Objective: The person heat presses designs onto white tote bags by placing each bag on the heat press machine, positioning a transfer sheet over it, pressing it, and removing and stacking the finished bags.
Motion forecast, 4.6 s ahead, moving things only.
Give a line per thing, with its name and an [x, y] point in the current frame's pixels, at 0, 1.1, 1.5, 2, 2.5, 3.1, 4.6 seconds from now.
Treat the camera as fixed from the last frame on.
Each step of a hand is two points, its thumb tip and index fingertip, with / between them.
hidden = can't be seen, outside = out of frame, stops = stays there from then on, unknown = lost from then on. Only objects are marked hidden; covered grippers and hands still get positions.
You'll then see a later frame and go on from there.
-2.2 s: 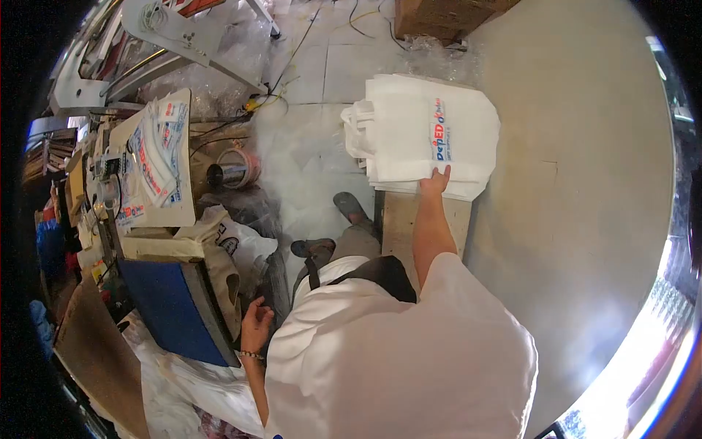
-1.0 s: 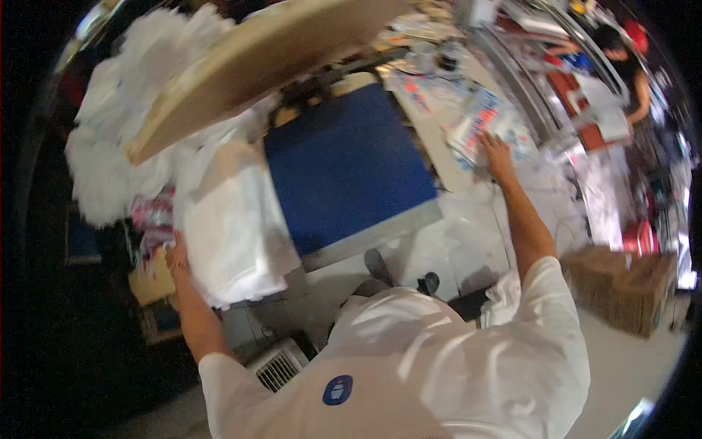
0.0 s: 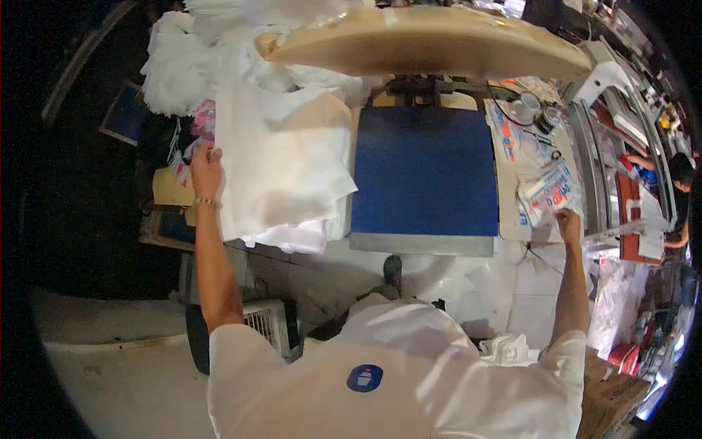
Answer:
white tote bag: [283, 159] [428, 196] stops
logo transfer sheet: [548, 192] [439, 182] [431, 185] stops
heat press upper platen with handle: [422, 44] [422, 44] [422, 44] [431, 73] [439, 109] [436, 185] [430, 175]
left hand: [217, 150]/[213, 146] [369, 186]/[358, 176] [444, 43]/[450, 19] unknown
right hand: [558, 212]/[558, 211] [419, 202]/[418, 187] [413, 202]/[427, 177] unknown

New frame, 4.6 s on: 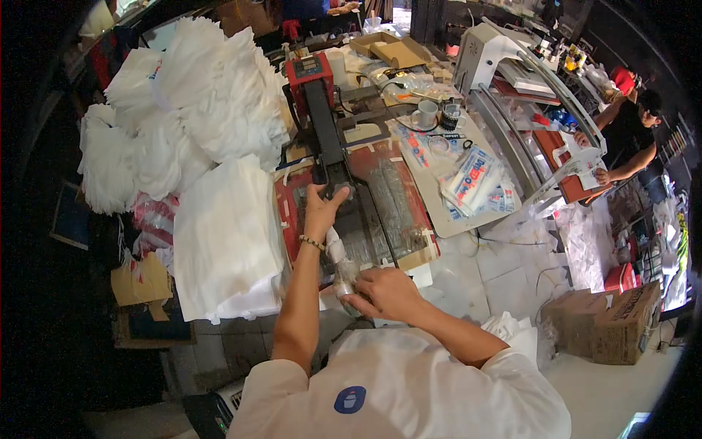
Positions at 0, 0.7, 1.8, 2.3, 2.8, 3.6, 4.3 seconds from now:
white tote bag: [419, 277] [419, 277] [419, 277] [419, 277] [419, 277] [357, 224] [367, 227]
heat press upper platen with handle: [353, 209] [353, 210] [352, 250] [322, 180] [294, 111] [291, 104] [291, 104]
left hand: [346, 187]/[326, 188] [344, 188]/[324, 183] [306, 157]/[304, 149] unknown
right hand: [351, 296]/[368, 291] [351, 297]/[367, 292] [319, 291]/[378, 258] unknown

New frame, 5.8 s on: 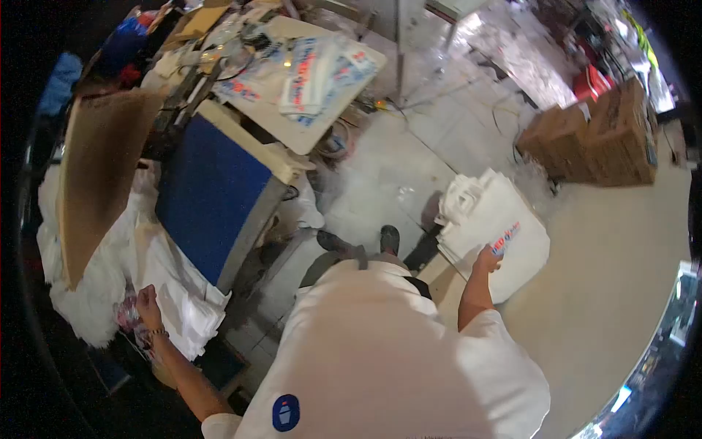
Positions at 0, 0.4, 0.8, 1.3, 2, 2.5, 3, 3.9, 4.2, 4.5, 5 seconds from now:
white tote bag: [499, 236] [485, 208] stops
white tote bag: [181, 291] [188, 283] [184, 284] [149, 300] [226, 211] [227, 207] [281, 217] stops
logo transfer sheet: [307, 77] [307, 77] [298, 72] [299, 74] [295, 83] [206, 168] [206, 204] [197, 207] hidden hidden hidden
heat press upper platen with handle: [101, 176] [101, 176] [101, 176] [101, 176] [101, 176] [101, 176] [101, 176] [118, 178] [143, 224] [202, 201] [204, 211]
left hand: [151, 284]/[152, 284] [151, 310]/[163, 329] [158, 321]/[157, 328] [124, 332]/[121, 329] [176, 244]/[174, 245] [176, 235]/[170, 237] [130, 253]/[124, 233] unknown
right hand: [485, 242]/[499, 249] [302, 108]/[298, 92] [299, 105]/[299, 97] [292, 95]/[300, 92] [282, 80]/[281, 71] [190, 188]/[173, 183] [207, 227]/[194, 209] [199, 228]/[186, 214] [253, 252]/[261, 245] [310, 253]/[321, 248] [298, 280]/[303, 274]

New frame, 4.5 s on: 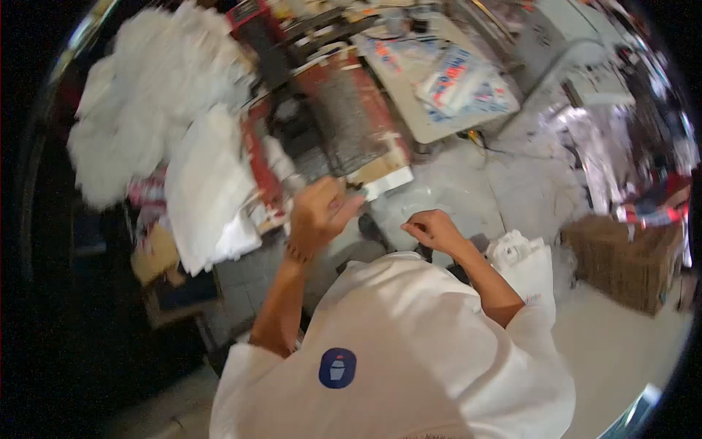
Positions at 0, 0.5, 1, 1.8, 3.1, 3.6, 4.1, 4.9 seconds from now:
heat press upper platen with handle: [324, 126] [314, 137] [315, 135] [335, 140] hidden [376, 128] [361, 119] hidden
left hand: [361, 201]/[335, 205] [238, 202]/[224, 181] [224, 230]/[217, 210] [320, 95]/[325, 76] unknown
right hand: [405, 228]/[411, 229] [389, 246]/[394, 243] [285, 201]/[305, 192] [297, 192]/[314, 192] unknown

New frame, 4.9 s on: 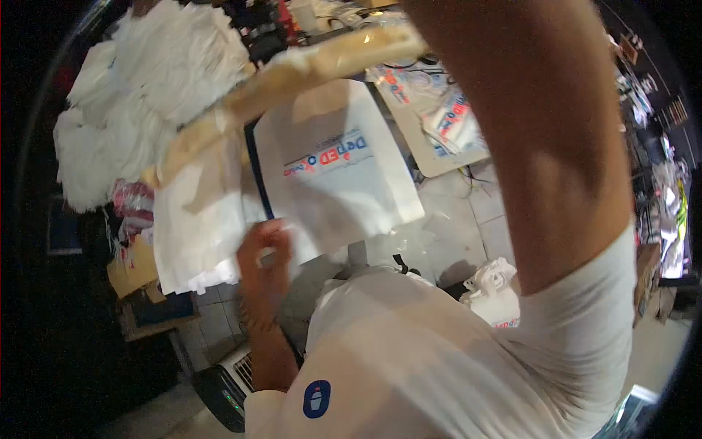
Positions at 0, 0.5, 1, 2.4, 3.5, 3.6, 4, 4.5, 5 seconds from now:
white tote bag: [335, 170] [335, 170] [333, 171] [464, 181] [494, 321] [494, 308] stops

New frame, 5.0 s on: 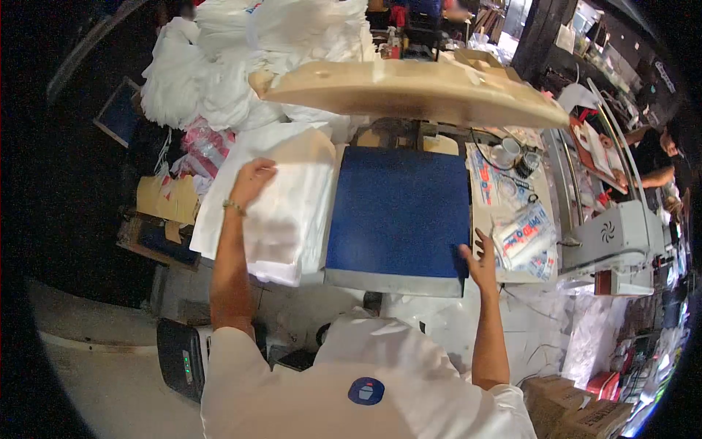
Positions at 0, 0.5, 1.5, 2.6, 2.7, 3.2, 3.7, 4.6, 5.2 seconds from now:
white tote bag: [269, 198] [277, 204] [281, 209] [361, 226] [368, 231] [404, 216] [406, 222] [405, 222] [413, 221]
logo transfer sheet: [523, 234] [523, 234] [526, 232] [519, 239] [520, 241] [530, 242] [509, 219] [417, 215] [410, 215]
left hand: [274, 170]/[273, 164] [232, 174]/[216, 179] [233, 165]/[229, 155] [341, 187]/[335, 162] [325, 186]/[319, 166] [360, 187]/[352, 181] [364, 197]/[357, 185] [358, 193]/[349, 174] outside
right hand: [464, 245]/[479, 230] [448, 235]/[465, 219] [508, 248]/[523, 235] [531, 248]/[531, 247] [540, 248]/[538, 247] [546, 248]/[552, 245] [512, 225]/[518, 217] [402, 232]/[408, 212] [405, 228]/[410, 207]

